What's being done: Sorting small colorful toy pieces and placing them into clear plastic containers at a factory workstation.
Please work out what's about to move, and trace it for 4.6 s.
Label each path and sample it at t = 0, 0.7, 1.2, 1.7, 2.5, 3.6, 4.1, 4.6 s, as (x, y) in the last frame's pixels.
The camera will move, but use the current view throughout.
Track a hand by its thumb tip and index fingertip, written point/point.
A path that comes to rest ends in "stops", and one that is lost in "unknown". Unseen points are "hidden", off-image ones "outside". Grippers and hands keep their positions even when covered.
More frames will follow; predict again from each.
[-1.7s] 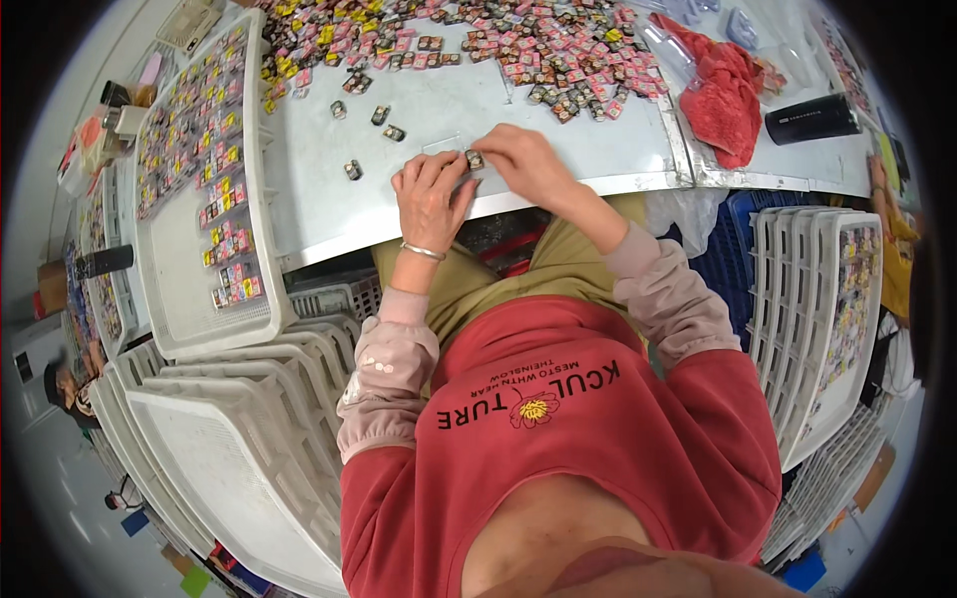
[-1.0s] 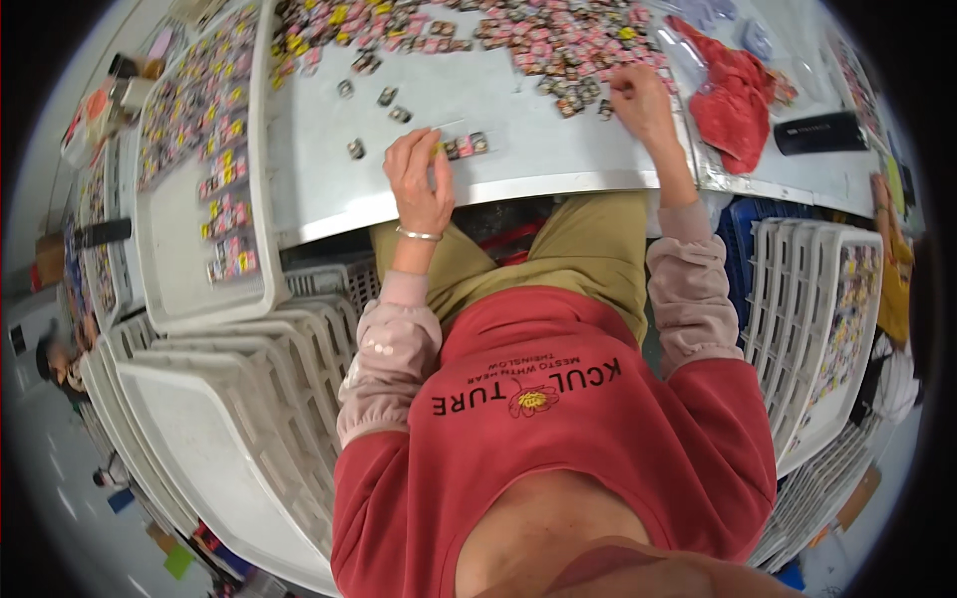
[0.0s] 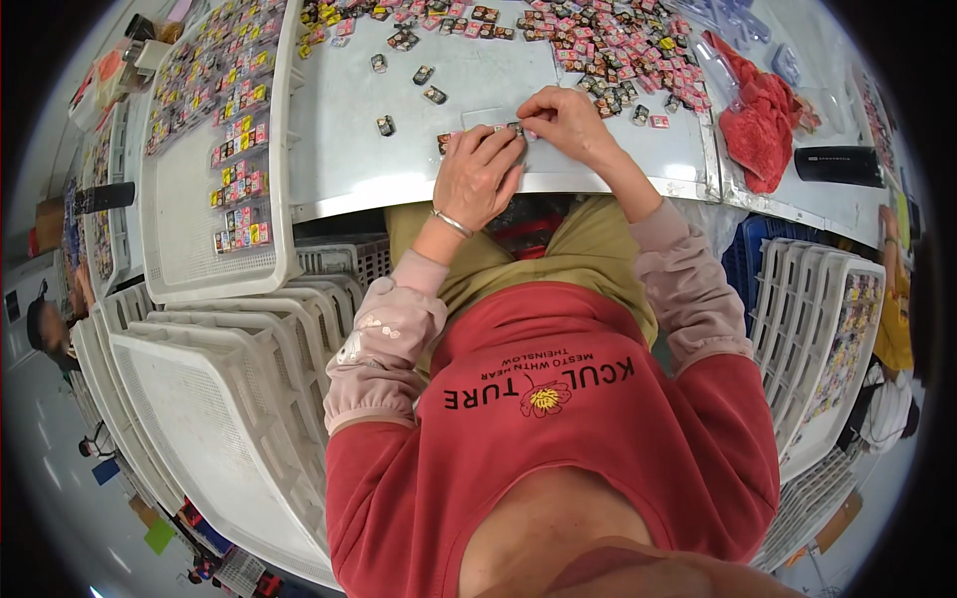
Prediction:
small pink toy piece: (526, 130) (525, 130) (527, 130) (524, 127) (540, 103) (531, 134) (518, 132) (518, 132)
right hand: (524, 121)/(523, 114) (549, 117)/(541, 103) (532, 124)/(527, 115) (529, 130)/(527, 117) (539, 114)/(534, 99) (526, 127)/(524, 123) (544, 82)/(532, 69) (536, 1)/outside

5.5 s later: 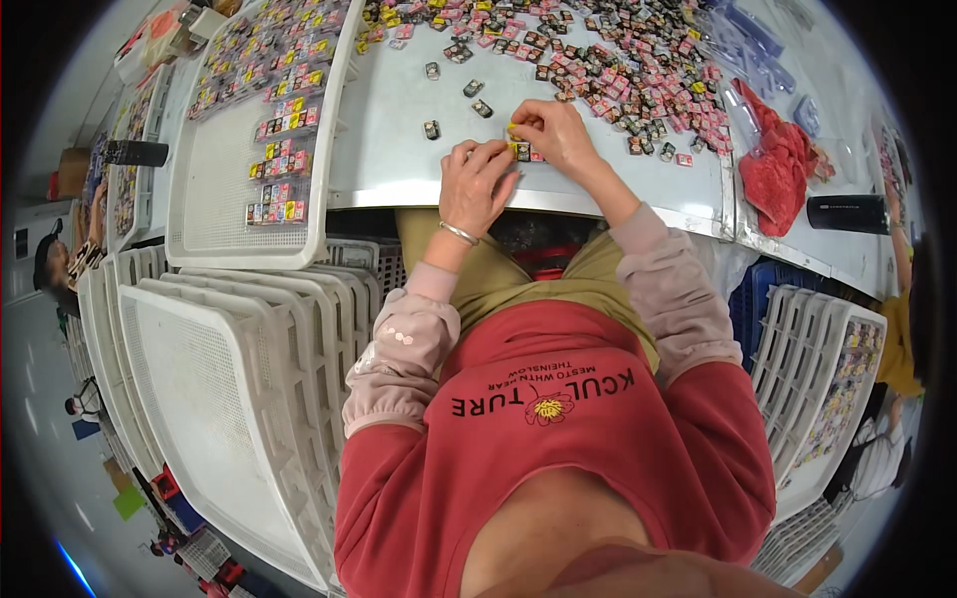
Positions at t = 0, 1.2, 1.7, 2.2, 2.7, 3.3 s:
clear plastic blister tray: (499, 148) (525, 150) (525, 150) (525, 151) (524, 150) (517, 143)
small black toy piece: (481, 108) (521, 100) (534, 123) (532, 126) (526, 134) hidden
right hand: (513, 132)/(517, 127) (521, 103)/(518, 95) (533, 120)/(527, 114) (536, 136)/(529, 118) (530, 139)/(526, 131) (525, 141)/(523, 138)

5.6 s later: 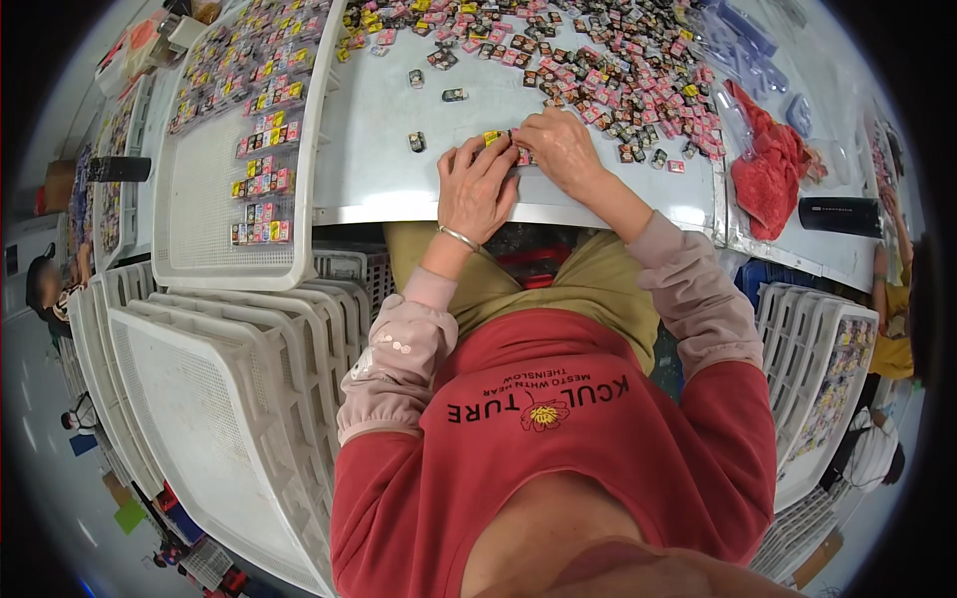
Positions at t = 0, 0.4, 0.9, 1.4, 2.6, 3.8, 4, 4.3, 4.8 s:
clear plastic blister tray: (504, 152) (507, 152) (505, 148) (456, 57) (219, 144) (234, 125) stops
small pink toy piece: hidden hidden (546, 149) (511, 61) hidden hidden hidden hidden hidden
small yellow toy piece: (492, 138) (493, 137) (490, 135) (442, 42) hidden hidden hidden hidden hidden
small black toy piece: hidden hidden (504, 134) (460, 41) hidden hidden hidden hidden hidden
clear plastic blister tray: hidden hidden hidden hidden hidden (726, 106) (725, 94) (545, 164) (543, 161)
heap of colorful toy pieces: (561, 45) (561, 45) (561, 45) (561, 45) (561, 45) (561, 45) (561, 45) (561, 45) outside
left hand: (512, 177)/(515, 149) (512, 175)/(515, 150) (451, 150)/(442, 134) (396, 69)/(413, 57) (236, 139)/(228, 149) (432, 146)/(424, 124) (460, 122)/(454, 100) (434, 109)/(430, 91) (414, 53)/(380, 39)
right hand: (524, 142)/(520, 137) (532, 138)/(524, 130) (547, 138)/(548, 130) (520, 45)/(516, 42) (500, 131)/(497, 126) (727, 123)/(732, 127) (737, 100)/(737, 94) (571, 168)/(559, 156) outside

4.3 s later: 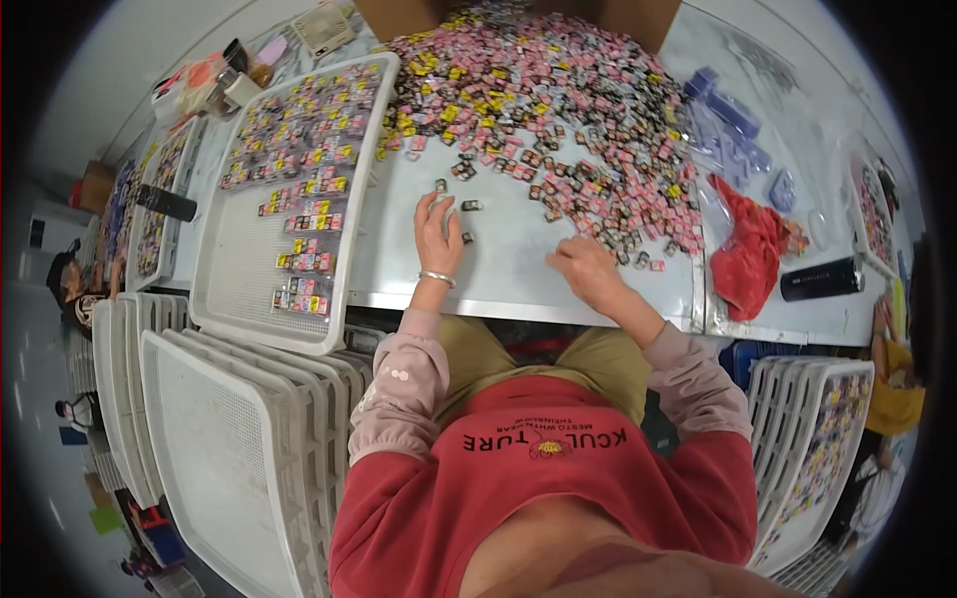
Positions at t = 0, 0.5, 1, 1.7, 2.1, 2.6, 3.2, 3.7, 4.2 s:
heap of colorful toy pieces: (553, 112) (541, 103) (526, 119) (522, 125) (519, 143) (521, 149) (553, 150) (558, 143) (568, 155)
left hand: (451, 215)/(449, 198) (437, 160)/(409, 143) (455, 124)/(440, 113) (452, 128)/(444, 118) (449, 137)/(442, 125) (453, 126)/(438, 118) (502, 220)/(485, 171) (505, 175)/(498, 135) (506, 207)/(507, 169)
right hand: (563, 271)/(554, 260) (429, 84)/(426, 76) (481, 84)/(466, 83) (451, 62)/(466, 56) (456, 33)/(474, 11) (497, 77)/(499, 71) (568, 247)/(571, 204) (551, 163)/(561, 134) (543, 313)/(538, 288)

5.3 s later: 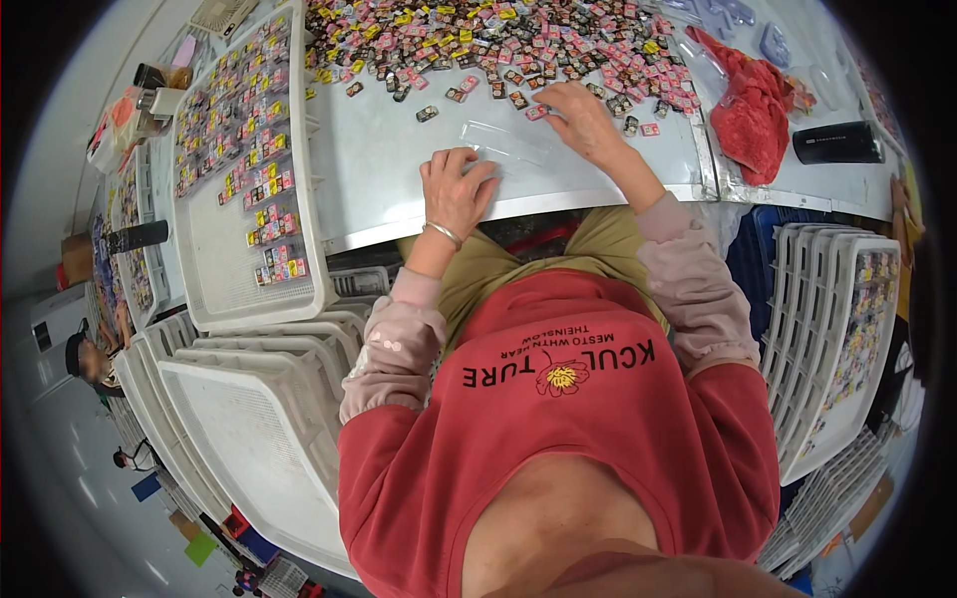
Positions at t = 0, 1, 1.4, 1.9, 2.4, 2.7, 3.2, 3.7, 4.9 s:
clear plastic blister tray: (501, 148) (508, 156) (508, 156) (508, 156) (508, 156) (492, 148) (510, 146) (528, 126) (485, 155)
small pink toy piece: (537, 112) (512, 110) (503, 120) (501, 121) (523, 100) (501, 125) (500, 102) (562, 85) (469, 161)
left hand: (493, 182)/(494, 170) (496, 112)/(507, 107) (481, 110)/(497, 103) (477, 113)/(497, 109) (440, 120)/(461, 116) (456, 146)/(452, 145) (472, 139)/(468, 144) (500, 115)/(514, 108) (468, 174)/(456, 164)
right hand: (552, 113)/(539, 99) (524, 113)/(520, 93) (514, 129)/(508, 99) (504, 132)/(502, 109) (520, 109)/(529, 92) (498, 136)/(501, 118) (495, 107)/(502, 91) (558, 92)/(563, 80) (470, 151)/(470, 150)

